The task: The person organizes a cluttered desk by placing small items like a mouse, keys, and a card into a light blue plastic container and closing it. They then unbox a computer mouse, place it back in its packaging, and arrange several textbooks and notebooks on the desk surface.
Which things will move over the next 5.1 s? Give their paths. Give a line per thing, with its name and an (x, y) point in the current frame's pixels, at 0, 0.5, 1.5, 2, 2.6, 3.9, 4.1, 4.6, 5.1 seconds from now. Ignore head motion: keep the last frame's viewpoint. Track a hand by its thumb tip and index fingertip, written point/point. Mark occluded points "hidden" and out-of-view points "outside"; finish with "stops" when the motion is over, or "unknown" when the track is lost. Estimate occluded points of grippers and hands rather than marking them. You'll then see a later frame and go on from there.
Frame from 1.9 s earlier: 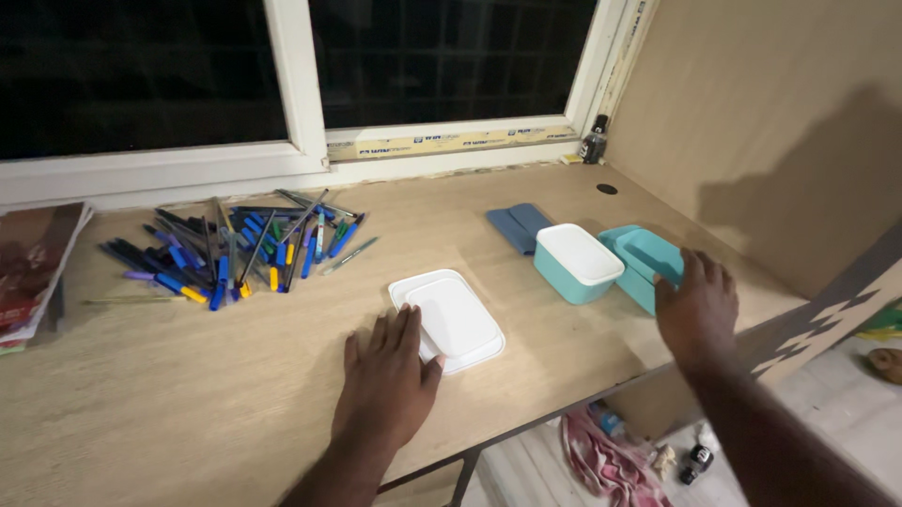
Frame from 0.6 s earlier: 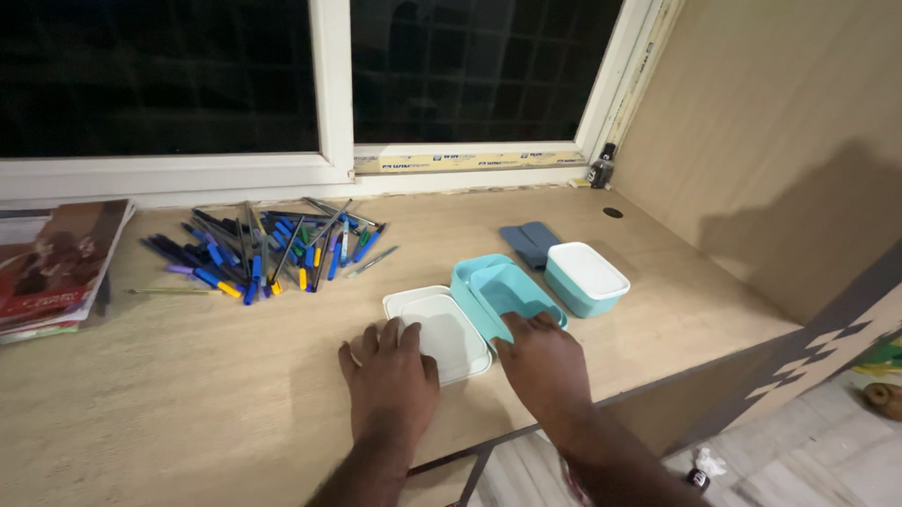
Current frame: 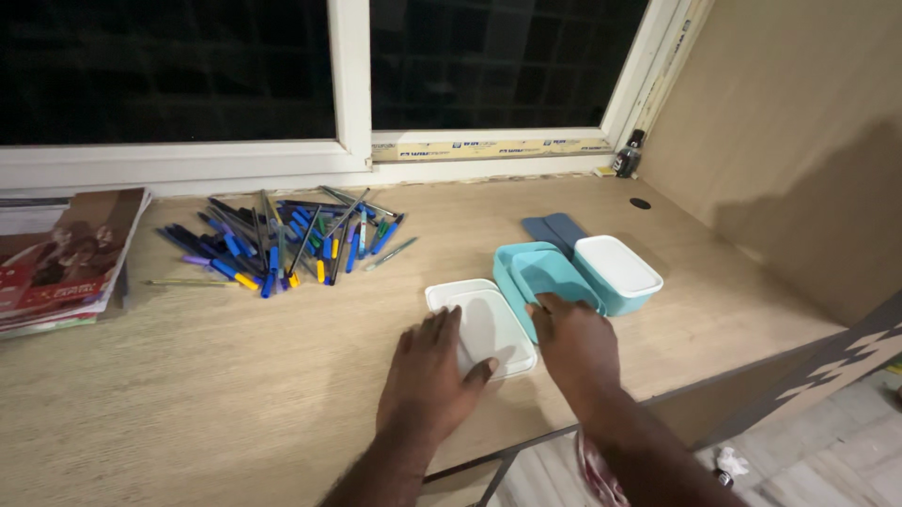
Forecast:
small teal plastic container: (551, 284) (561, 277) (247, 416) (251, 427) (259, 411) stops
large teal plastic container: (540, 292) (510, 312) stops
yellow card packet: hidden hidden outside outside outside outside outside (108, 434) (107, 437)
dark blue earbuds case: hidden hidden outside outside outside outside outside (84, 414) (109, 409)
left hand: (490, 366)/(451, 311) (489, 375)/(459, 315) (192, 420)/(201, 375) (188, 418)/(202, 371) (128, 459)/(104, 410) outside outside (112, 478)/(80, 407) (24, 475)/(7, 418)
right hand: (533, 308)/(537, 304) (555, 305)/(561, 295) (195, 506)/(201, 451) (284, 401)/(279, 367) (333, 357)/(312, 344) (330, 369)/(317, 359) (328, 372)/(315, 360) (317, 372)/(305, 365) (321, 374)/(308, 365)

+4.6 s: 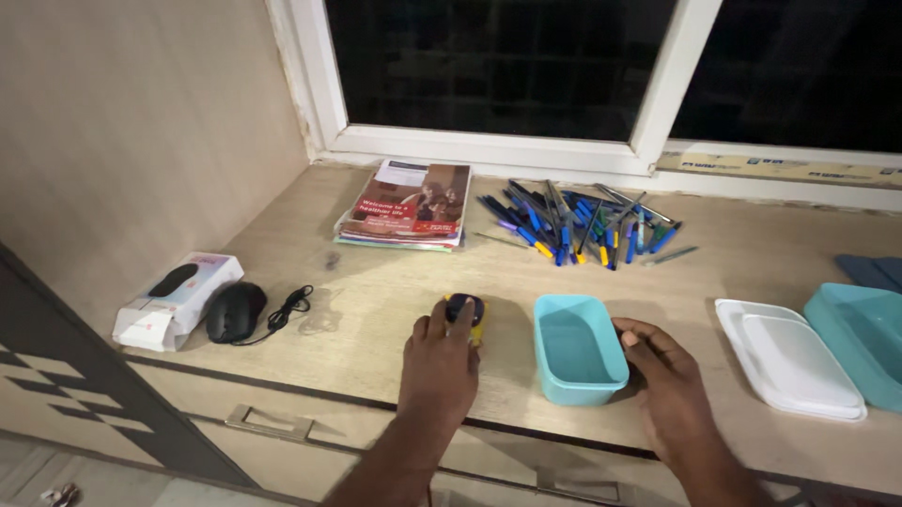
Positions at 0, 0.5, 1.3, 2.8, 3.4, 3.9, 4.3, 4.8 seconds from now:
yellow card packet: (471, 327) (463, 329) (463, 329) (456, 323) (468, 381) (468, 390) (498, 396) (546, 398)
dark blue earbuds case: (464, 308) (472, 311) (446, 293) (425, 292) (433, 292) stops
white and teal figure keychain: hidden (433, 322) hidden hidden (401, 321) stops
left hand: (473, 355)/(467, 302) (427, 333)/(425, 296) (448, 313)/(441, 273) (423, 314)/(428, 285) (445, 332)/(454, 311) (448, 364)/(452, 342) (467, 365)/(480, 358) (522, 363)/(531, 353)
right hand: (627, 336)/(610, 328) (630, 339)/(612, 329) (627, 339)/(609, 331) (431, 382)/(442, 337) (471, 429)/(465, 400) (487, 426)/(479, 416) (522, 439)/(506, 414) (569, 458)/(569, 425)

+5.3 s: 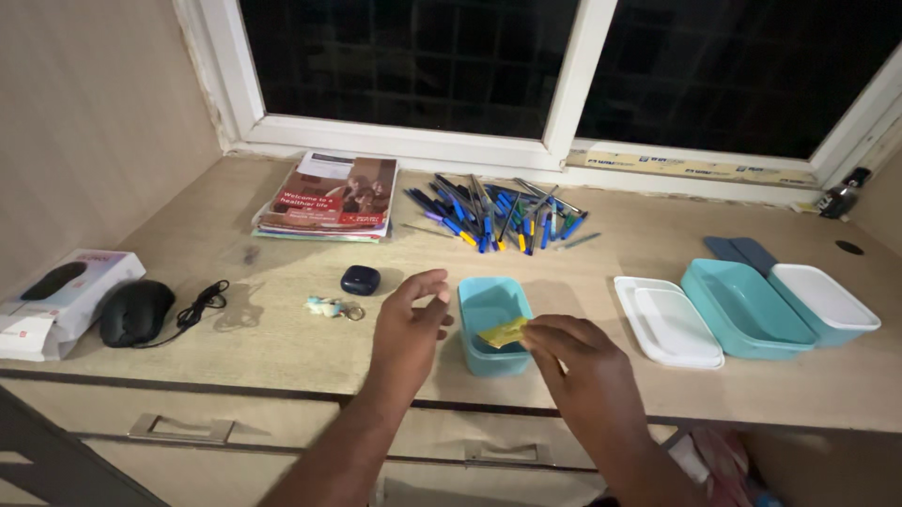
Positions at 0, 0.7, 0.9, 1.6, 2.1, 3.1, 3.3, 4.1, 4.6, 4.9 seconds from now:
small teal plastic container: (495, 323) (496, 320) (496, 323) (499, 346) (489, 343) (495, 333) (487, 325) stops
yellow card packet: (505, 332) (488, 329) (488, 330) (493, 352) (482, 349) (479, 334) stops
small clear plastic bag: (251, 255) (251, 255) (251, 255) (251, 255) (251, 255) (251, 255) (251, 255) hidden hidden (282, 248)
left hand: (448, 297)/(446, 277) (464, 334)/(459, 293) (467, 334)/(459, 295) (449, 324)/(448, 299) (454, 332)/(452, 305) (436, 332)/(433, 309) (357, 315)/(360, 294) (283, 264)/(261, 241) (281, 257)/(258, 225) (289, 262)/(285, 243)
right hand: (529, 345)/(526, 330) (506, 337)/(501, 335) (506, 341)/(499, 333) (529, 308)/(515, 294) (523, 339)/(525, 341) (522, 335)/(517, 314) (566, 297)/(548, 289) (548, 299)/(542, 301) (544, 303)/(538, 303) (538, 299)/(527, 304)

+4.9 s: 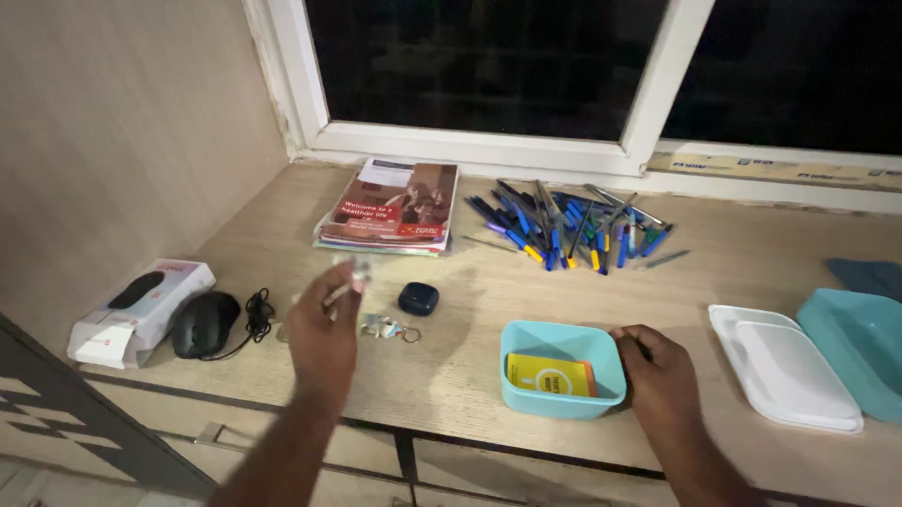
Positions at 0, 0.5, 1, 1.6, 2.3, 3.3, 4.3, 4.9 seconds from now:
small clear plastic bag: (352, 273) (481, 357) (576, 421) (583, 457) (533, 357) (527, 367) stops
left hand: (358, 288)/(355, 267) (475, 353)/(456, 320) (576, 429)/(568, 394) (586, 456)/(586, 452) (514, 407)/(487, 312) (521, 407)/(501, 333) (409, 363)/(413, 330) (396, 336)/(390, 321)
right hand: (622, 339)/(608, 341) (668, 351)/(651, 346) (591, 431)/(586, 421) (598, 457)/(600, 447) (557, 344)/(554, 340) (540, 368)/(525, 360) (644, 344)/(634, 342) (635, 345)/(621, 351)

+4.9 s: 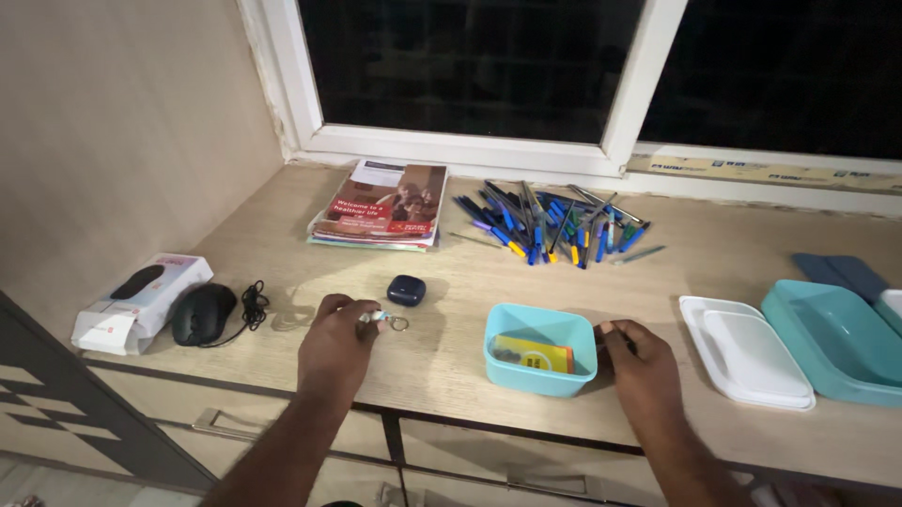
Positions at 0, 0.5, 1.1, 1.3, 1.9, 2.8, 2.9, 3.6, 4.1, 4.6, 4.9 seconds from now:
dark blue earbuds case: (406, 290) (406, 290) (406, 290) (406, 290) (407, 289) (410, 289) (413, 289) (435, 311) (507, 330) (550, 346) (583, 340)
white and teal figure keychain: (378, 318) (421, 306) (546, 333) (543, 333) (507, 336) (504, 342) (504, 343) (505, 342) (508, 344) stops
left hand: (380, 325)/(374, 312) (418, 314)/(418, 308) (528, 335)/(529, 329) (468, 314)/(461, 296) (421, 316)/(394, 287) (423, 301)/(395, 283) (420, 303)/(394, 282) (443, 337)/(422, 302) (509, 372)/(502, 301) (543, 386)/(541, 312) (524, 376)/(477, 283)
right hand: (607, 330)/(595, 336) (628, 340)/(620, 341) (555, 356)/(558, 316) (550, 350)/(552, 321) (523, 345)/(522, 330) (523, 346)/(515, 338) (525, 345)/(513, 337) (528, 341)/(513, 325) (518, 379)/(516, 314) (557, 387)/(552, 326) (584, 371)/(585, 318)

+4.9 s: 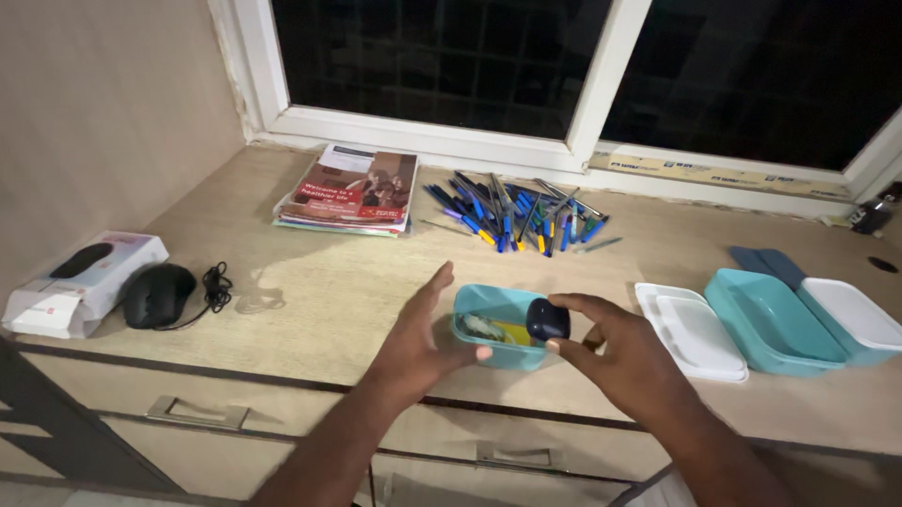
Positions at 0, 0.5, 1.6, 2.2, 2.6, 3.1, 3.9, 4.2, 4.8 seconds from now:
small teal plastic container: (503, 327) (513, 339) stops
small white lid: (698, 334) (698, 334) (698, 334) (698, 334) (689, 334) (690, 336) (598, 318) (537, 338) (513, 334)
dark blue earbuds case: (548, 320) (527, 333) (522, 345) (535, 350) (537, 350) (535, 349) (532, 350) hidden hidden
left hand: (492, 355)/(448, 264) (489, 380)/(466, 306) (488, 385)/(463, 301) (491, 383)/(467, 297) stops
right hand: (550, 348)/(551, 299) (530, 353)/(529, 321) (537, 365)/(520, 338) (636, 346)/(641, 320) (667, 353)/(702, 332) (678, 355)/(698, 347) (635, 297)/(621, 287) (556, 305)/(544, 308) (529, 304)/(528, 305)

